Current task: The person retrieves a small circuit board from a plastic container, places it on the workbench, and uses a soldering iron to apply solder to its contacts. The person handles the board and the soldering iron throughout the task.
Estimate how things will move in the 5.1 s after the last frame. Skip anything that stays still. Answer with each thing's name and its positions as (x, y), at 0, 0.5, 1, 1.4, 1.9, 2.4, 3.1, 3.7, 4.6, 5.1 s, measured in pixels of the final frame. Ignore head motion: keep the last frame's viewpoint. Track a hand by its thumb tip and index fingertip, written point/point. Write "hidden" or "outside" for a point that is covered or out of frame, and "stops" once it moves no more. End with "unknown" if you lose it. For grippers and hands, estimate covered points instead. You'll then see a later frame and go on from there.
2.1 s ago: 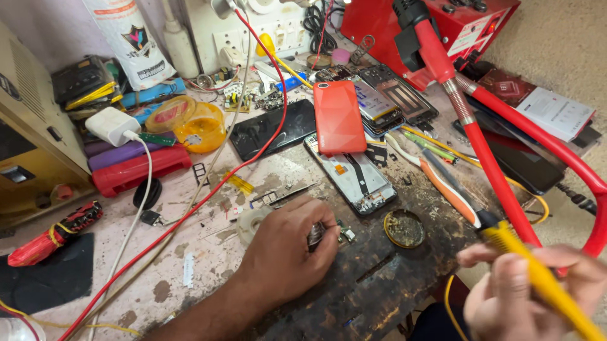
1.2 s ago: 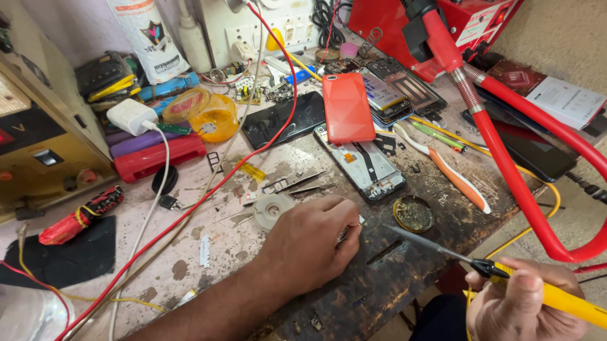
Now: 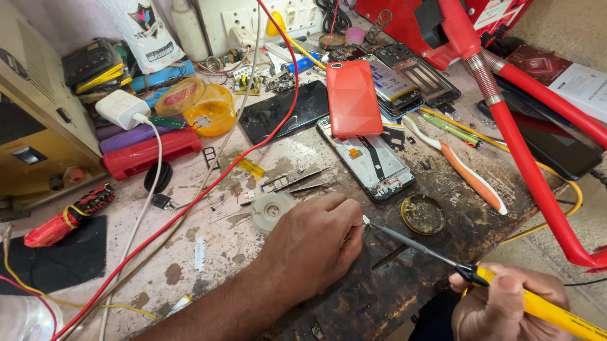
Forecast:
right hand: (514, 276)/(504, 281) (511, 276)/(504, 278) (507, 271)/(501, 278) (509, 271)/(501, 279) (506, 271)/(500, 278) (511, 267)/(499, 277) (503, 266)/(495, 276) stops

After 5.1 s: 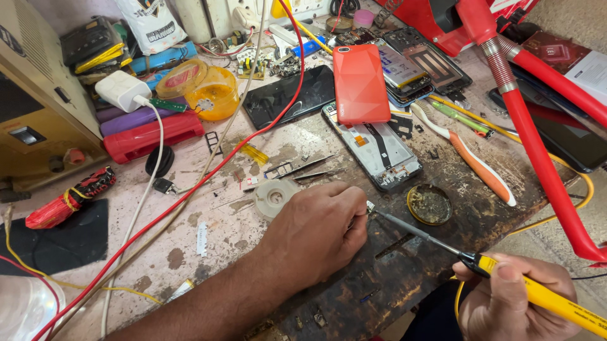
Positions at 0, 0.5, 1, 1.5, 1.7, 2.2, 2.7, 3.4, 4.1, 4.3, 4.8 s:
yellow soldering iron: (487, 265) (483, 264) (481, 264) (483, 263) (483, 264) (488, 264) (482, 261) (489, 262) (486, 259) (510, 265) (417, 199)
right hand: (513, 263)/(505, 271) (506, 263)/(504, 267) (505, 263)/(500, 266) (507, 264)/(501, 266) (507, 263)/(503, 265) (513, 262)/(506, 266) (507, 259)/(499, 265) (516, 262)/(504, 265) (514, 260)/(502, 264) (535, 274)/(527, 258) (375, 231)/(399, 198)

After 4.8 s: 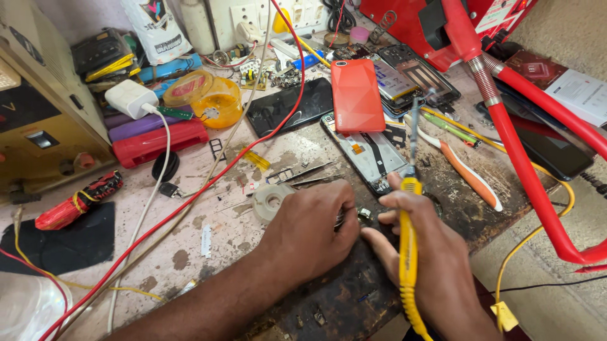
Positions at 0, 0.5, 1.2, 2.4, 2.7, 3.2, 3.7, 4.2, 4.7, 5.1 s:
yellow soldering iron: (410, 199) (395, 191) (490, 209) (451, 202) (477, 200) (508, 229) (480, 243) (465, 242) (460, 241) (459, 241)
round flux tin: (432, 205) (432, 205) (432, 205) (402, 218) (409, 215) stops
left hand: (354, 213)/(344, 208) (345, 200)/(337, 196) (353, 211)/(349, 206) (366, 213)/(359, 211) (357, 208)/(349, 206) (346, 216)/(340, 213) (349, 219)/(339, 216) (349, 223)/(338, 220) stops
right hand: (371, 230)/(393, 198) (358, 224)/(378, 189) (419, 227)/(463, 199) (385, 235)/(434, 204) (420, 223)/(468, 190) (529, 246)/(508, 226) (506, 239)/(494, 247) (486, 236)/(482, 240) (478, 234)/(476, 240) (478, 234)/(478, 239)

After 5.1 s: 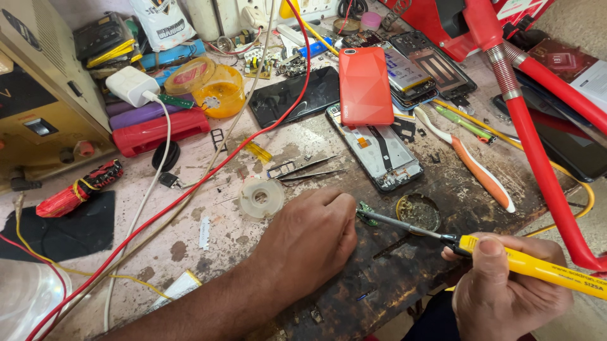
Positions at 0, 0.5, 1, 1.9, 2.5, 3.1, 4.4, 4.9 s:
yellow soldering iron: (471, 245) (470, 246) (465, 253) (464, 255) (478, 260) (468, 262) (467, 265) (461, 262)
right hand: (493, 240)/(492, 245) (490, 238)/(490, 246) (480, 249)/(487, 256) (481, 254)/(492, 263) (495, 255)/(506, 266) (484, 260)/(497, 272) (486, 262)/(500, 269) (480, 256)/(494, 264)

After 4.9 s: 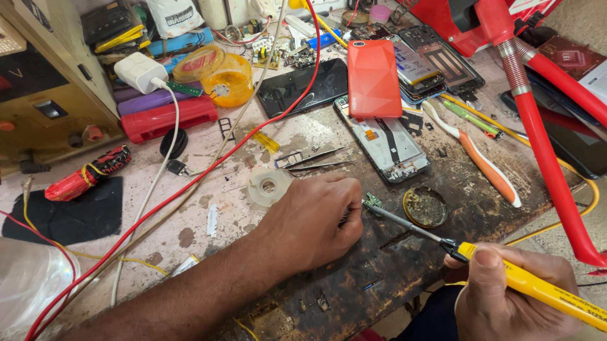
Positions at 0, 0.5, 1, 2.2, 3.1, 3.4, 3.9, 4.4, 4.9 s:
yellow soldering iron: (469, 251) (475, 253) (469, 251) (500, 248) (487, 237) (478, 238) (473, 234) (471, 236) (480, 237)
left hand: (354, 216)/(347, 211) (353, 216)/(346, 211) (354, 216)/(346, 211) (359, 202)/(353, 192) (359, 200)/(352, 194) (359, 202)/(350, 197) (359, 203)/(349, 198) (358, 206)/(348, 201) (353, 188)/(347, 180)
right hand: (489, 245)/(501, 254) (497, 248)/(505, 257) (487, 246)/(500, 255) (532, 247)/(522, 256) (499, 223)/(497, 214) (493, 239)/(506, 229) (487, 234)/(495, 237) (483, 235)/(495, 232) (495, 238)/(501, 236)

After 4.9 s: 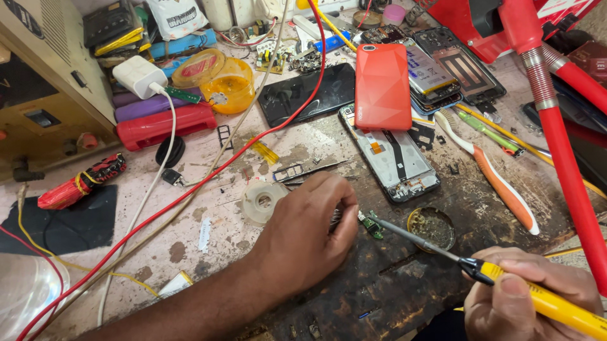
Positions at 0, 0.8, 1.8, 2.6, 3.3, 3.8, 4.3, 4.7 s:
yellow soldering iron: (492, 273) (496, 271) (561, 280) (568, 281) (580, 291) (573, 288) (515, 229) (505, 221)
small green circuit board: (371, 225) (371, 227) (370, 225) (391, 229) hidden hidden hidden hidden
left hand: (352, 213)/(345, 205) (356, 211)/(348, 202) (356, 234)/(357, 205) (385, 228)/(380, 221) (423, 222)/(416, 221) (420, 217)/(411, 215) (426, 218)/(415, 218) (424, 215)/(412, 213)
right hand: (509, 277)/(516, 273) (524, 274)/(525, 271) (593, 290)/(569, 293) (594, 289)/(585, 293) outside/(604, 298) (606, 295)/(593, 296) (447, 253)/(508, 230) (424, 251)/(492, 218)

